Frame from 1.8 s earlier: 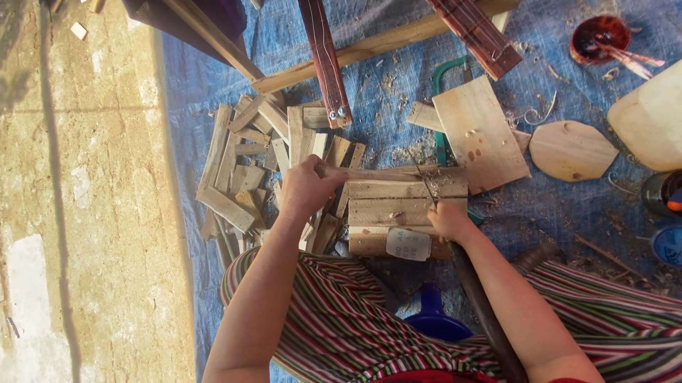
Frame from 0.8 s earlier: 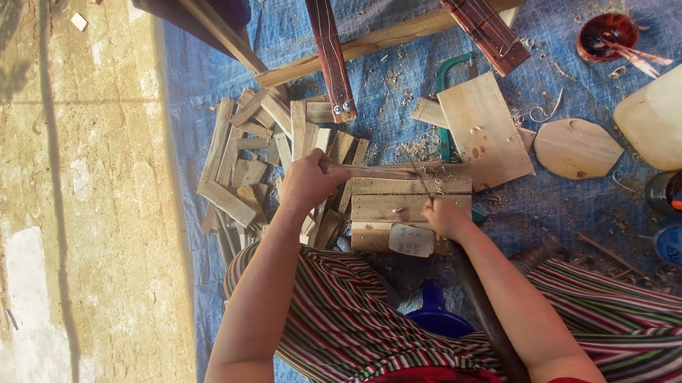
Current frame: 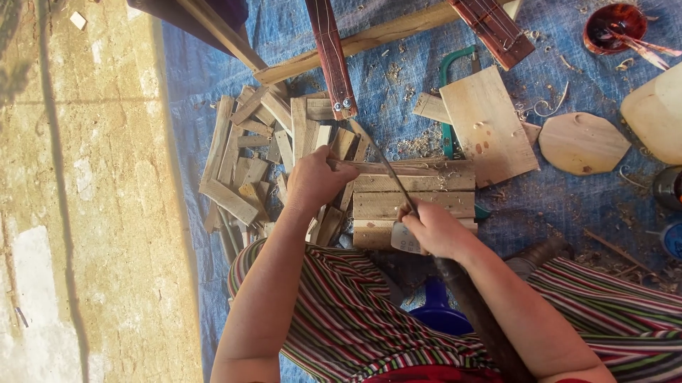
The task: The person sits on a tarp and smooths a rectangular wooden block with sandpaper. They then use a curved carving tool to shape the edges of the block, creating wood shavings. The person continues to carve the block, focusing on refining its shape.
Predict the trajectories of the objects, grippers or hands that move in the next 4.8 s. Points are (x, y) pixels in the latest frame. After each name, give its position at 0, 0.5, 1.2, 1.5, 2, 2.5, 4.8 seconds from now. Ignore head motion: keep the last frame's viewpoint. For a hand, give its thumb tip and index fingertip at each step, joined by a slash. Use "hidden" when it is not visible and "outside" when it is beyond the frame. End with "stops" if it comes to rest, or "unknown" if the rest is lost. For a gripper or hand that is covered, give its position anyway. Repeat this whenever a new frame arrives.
rectangular wooden block: (384, 168) (382, 169) (380, 175) (384, 167) (383, 167) (383, 173) (432, 203)
long-handled curved carving knife: (442, 260) (442, 261) (453, 259) (439, 263) (438, 262) (442, 262) (467, 264)
right hand: (410, 220)/(406, 224) (409, 221)/(402, 224) (416, 213)/(410, 216) (404, 223)/(399, 225) (405, 221)/(401, 222) (412, 219)/(408, 223) (434, 215)/(421, 180)

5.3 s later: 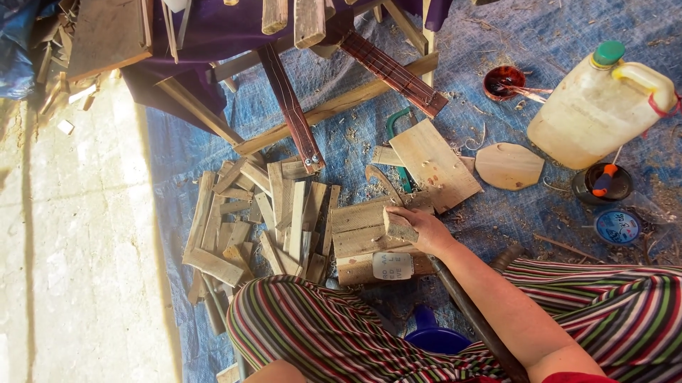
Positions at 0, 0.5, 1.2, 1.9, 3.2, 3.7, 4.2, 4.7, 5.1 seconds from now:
rectangular wooden block: (400, 226) (400, 224) (388, 218) (335, 210) (344, 209) stops
long-handled curved carving knife: (442, 270) (443, 270) (425, 259) (453, 261) (420, 265) (422, 268) (433, 269) (437, 271) (442, 271)
right hand: (397, 230)/(381, 206) (400, 229)/(384, 202) (407, 197)/(378, 221) (414, 220)/(419, 206) (379, 236)/(381, 240) (384, 236)/(383, 238) (393, 238)/(399, 243) (399, 238)/(406, 245) (404, 241)/(412, 245)

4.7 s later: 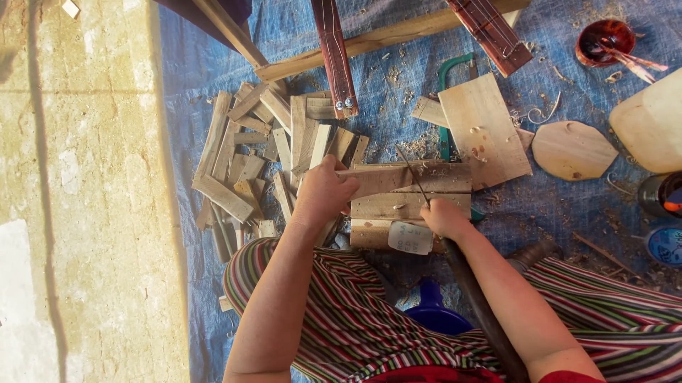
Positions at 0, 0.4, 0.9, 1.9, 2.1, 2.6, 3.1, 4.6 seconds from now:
long-handled curved carving knife: (455, 254) (460, 255) (442, 263) (432, 274) (433, 268) (434, 272) (431, 275) (443, 263)
left hand: (355, 187)/(349, 179) (353, 186)/(345, 182) (361, 196)/(346, 182) (342, 189)/(343, 173) (337, 189)/(333, 174) (351, 186)/(343, 176) (343, 173)/(340, 168) (340, 163)/(346, 163)
right hand: (422, 212)/(427, 220) (426, 216)/(433, 220) (406, 222)/(406, 232) (396, 233)/(392, 237) (396, 230)/(391, 234) (397, 235)/(396, 241) (392, 237)/(391, 242) (406, 221)/(401, 225)

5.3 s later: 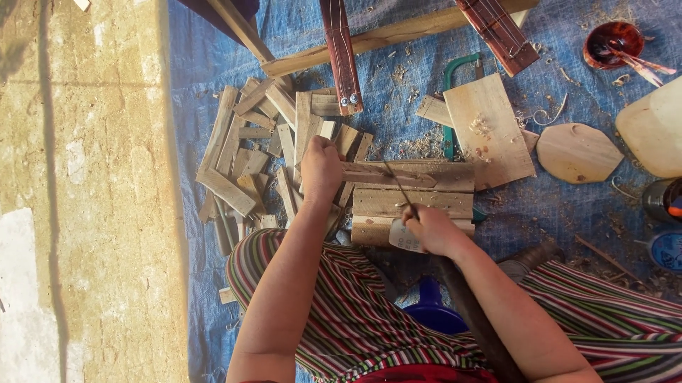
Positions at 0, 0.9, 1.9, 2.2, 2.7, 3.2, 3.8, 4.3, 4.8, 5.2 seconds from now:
rectangular wooden block: (386, 176) (386, 178) (386, 175) (384, 172) (369, 169) (375, 159) (372, 164) (372, 166) (373, 168) (379, 164)
long-handled curved carving knife: (447, 262) (434, 259) (458, 256) (457, 256) (471, 258) (446, 258) (439, 261) (435, 260) (443, 260) (460, 257)
left hand: (331, 151)/(337, 149) (347, 160)/(350, 158) (350, 156)/(346, 153) (382, 159)/(355, 152) (369, 173)/(351, 146) (362, 148)/(334, 137) (352, 150)/(329, 143) (356, 151)/(328, 147) stops
right hand: (410, 222)/(408, 227) (398, 205)/(405, 177) (428, 193)/(429, 181) (420, 194)/(420, 180) (438, 195)/(436, 185) (406, 212)/(405, 188) (405, 222)/(394, 216) (403, 225)/(394, 221) (408, 220)/(402, 218) (416, 211)/(412, 210)

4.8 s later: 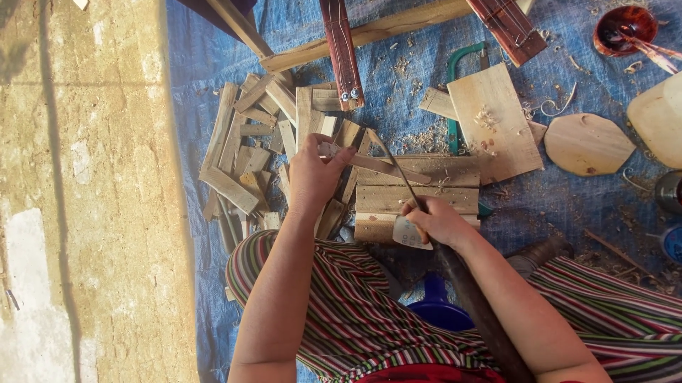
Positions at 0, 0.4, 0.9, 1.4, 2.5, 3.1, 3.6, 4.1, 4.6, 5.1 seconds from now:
rectangular wooden block: (375, 165) (381, 160) (378, 159) (372, 159) (385, 172) (390, 179) (393, 179) (392, 174) (383, 168) (381, 166)
long-handled curved carving knife: (449, 256) (465, 253) (466, 253) (467, 252) (447, 257) (455, 256) (449, 254) (439, 259) (440, 259) (450, 253)
left hand: (358, 146)/(330, 143) (362, 148)/(334, 143) (353, 148)/(327, 144) (347, 146)/(323, 146) (371, 187)/(343, 160) (369, 200)/(351, 164) (359, 202)/(361, 163) (363, 195)/(356, 160) (367, 171)/(340, 154) (364, 166)/(334, 156)
right hand: (412, 216)/(406, 214) (421, 207)/(416, 206) (423, 209)/(418, 207) (428, 209)/(423, 206) (409, 221)/(401, 219) (415, 217)/(411, 215) (410, 219)/(403, 218) (403, 225)/(395, 223) (406, 225)/(399, 224) (415, 216)/(409, 214)

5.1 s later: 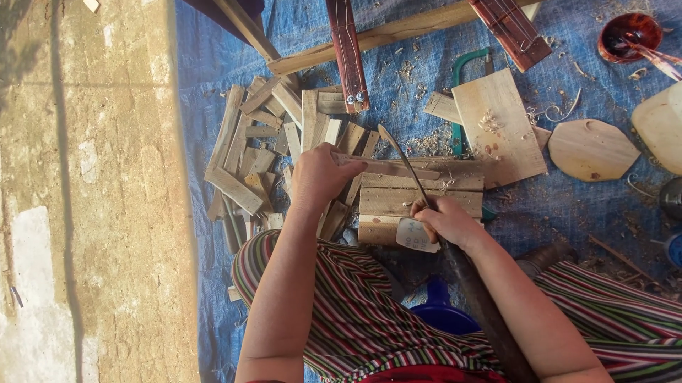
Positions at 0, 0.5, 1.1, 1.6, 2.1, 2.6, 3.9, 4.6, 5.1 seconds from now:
long-handled curved carving knife: (455, 256) (448, 259) (441, 262) (447, 258) (444, 261) (452, 261) (444, 266) (466, 259) (449, 264)
left hand: (370, 168)/(341, 158) (365, 161)/(337, 159) (367, 165)/(338, 162) (370, 166)/(339, 162) (364, 165)/(335, 161) (359, 165)/(333, 162) (372, 185)/(354, 176) (367, 189)/(357, 178) (373, 186)/(369, 169)
right hand: (420, 219)/(414, 217) (411, 223)/(403, 222) (406, 232)/(397, 227) (414, 226)/(405, 223) (410, 225)/(405, 223) (416, 224)/(411, 221) (408, 236)/(397, 229) (425, 223)/(416, 219) (412, 229)/(401, 223)

